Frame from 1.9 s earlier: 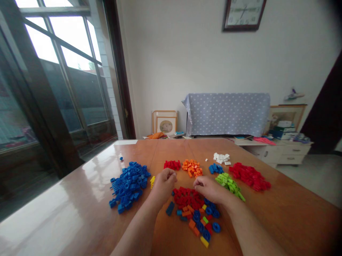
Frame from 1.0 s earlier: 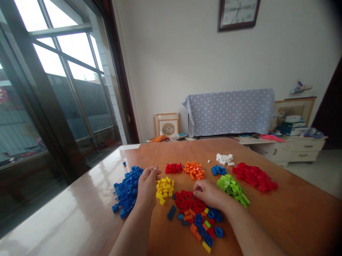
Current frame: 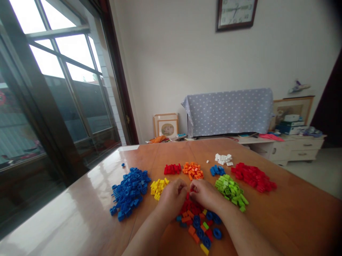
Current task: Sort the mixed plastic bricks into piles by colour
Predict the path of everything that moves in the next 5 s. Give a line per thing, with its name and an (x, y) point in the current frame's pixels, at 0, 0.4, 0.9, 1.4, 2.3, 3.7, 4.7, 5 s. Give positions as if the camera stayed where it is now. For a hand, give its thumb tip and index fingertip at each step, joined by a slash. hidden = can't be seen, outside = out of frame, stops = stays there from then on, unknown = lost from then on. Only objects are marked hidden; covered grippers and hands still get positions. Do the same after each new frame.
left hand: (185, 189)/(187, 191) (188, 193)/(190, 192) (194, 196)/(195, 194) (193, 193)/(196, 190) (195, 192)/(193, 191) (172, 175)/(175, 175) (174, 173)/(177, 174) unknown
right hand: (194, 195)/(193, 192) (198, 186)/(196, 190) (196, 191)/(195, 192) unknown

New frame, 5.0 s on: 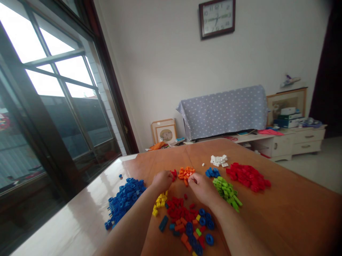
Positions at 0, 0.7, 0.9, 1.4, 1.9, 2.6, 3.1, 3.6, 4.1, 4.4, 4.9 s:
right hand: (191, 180)/(191, 185) (192, 178)/(193, 185) (192, 178)/(193, 185) (192, 178)/(192, 184) (193, 183)/(192, 187) (181, 199)/(173, 198) (178, 205)/(170, 207) (173, 208)/(167, 204) (171, 212)/(169, 215) (171, 210)/(166, 209) (167, 213)/(165, 207)

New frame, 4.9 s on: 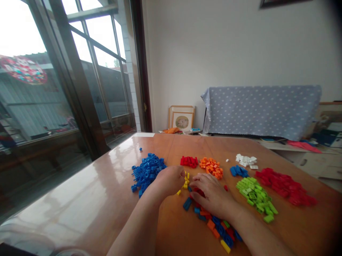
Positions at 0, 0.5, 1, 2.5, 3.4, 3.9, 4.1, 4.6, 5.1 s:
teal rectangular brick: (187, 204) (187, 204) (187, 204) (184, 204) (162, 200) (160, 198) stops
left hand: (182, 175)/(183, 179) (181, 174)/(180, 180) (181, 175)/(181, 181) (183, 206)/(180, 205) (155, 197)/(154, 204) (163, 199)/(155, 201) (165, 195)/(158, 197) (193, 192)/(194, 188) (199, 192)/(203, 192)
right hand: (194, 194)/(190, 188) (196, 191)/(194, 189) (195, 190)/(192, 190) (206, 182)/(201, 179) (207, 180)/(202, 178) (211, 174)/(207, 172) (214, 172)/(210, 171) (207, 196)/(205, 188) (210, 199)/(206, 191)

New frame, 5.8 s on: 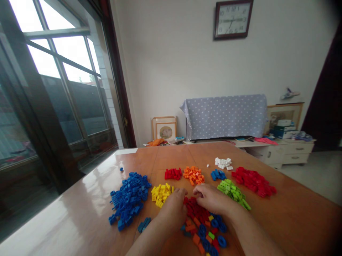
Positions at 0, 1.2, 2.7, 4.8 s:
small red brick: hidden hidden (181, 192) (190, 193)
left hand: (181, 207)/(188, 198) (182, 207)/(190, 199) (185, 198)/(184, 192) (195, 200)/(194, 194)

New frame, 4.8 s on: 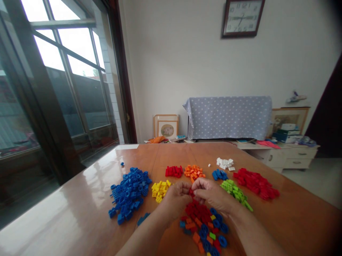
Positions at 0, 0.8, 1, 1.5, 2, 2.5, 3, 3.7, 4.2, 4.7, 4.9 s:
left hand: (196, 198)/(196, 192) (197, 197)/(195, 190) (197, 199)/(196, 191) (199, 198)/(198, 190) (195, 194)/(192, 185) (195, 194)/(190, 185) (192, 198)/(189, 185) (197, 197)/(193, 190) (196, 192)/(193, 191) stops
right hand: (196, 195)/(194, 192) (194, 191)/(195, 190) (196, 191)/(196, 191) (192, 191)/(195, 188) (194, 188)/(195, 186) (193, 190)/(193, 184) (190, 194)/(190, 192) (193, 187)/(194, 186) stops

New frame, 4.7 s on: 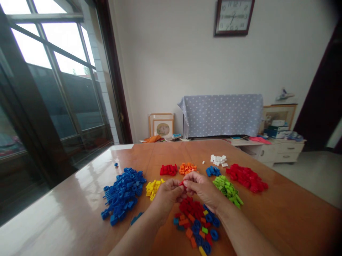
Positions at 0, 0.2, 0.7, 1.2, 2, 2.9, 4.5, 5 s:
left hand: (187, 187)/(184, 188) (187, 188)/(185, 187) (183, 184)/(182, 188) (185, 185)/(183, 188) (187, 186)/(186, 192) (185, 188)/(186, 195) (169, 164)/(168, 165) unknown
right hand: (184, 182)/(186, 183) (185, 182)/(186, 182) (184, 185)/(185, 185) (185, 185)/(184, 184) (185, 186)/(184, 184) (184, 184)/(184, 185) (201, 166)/(199, 172) (202, 165)/(200, 171)

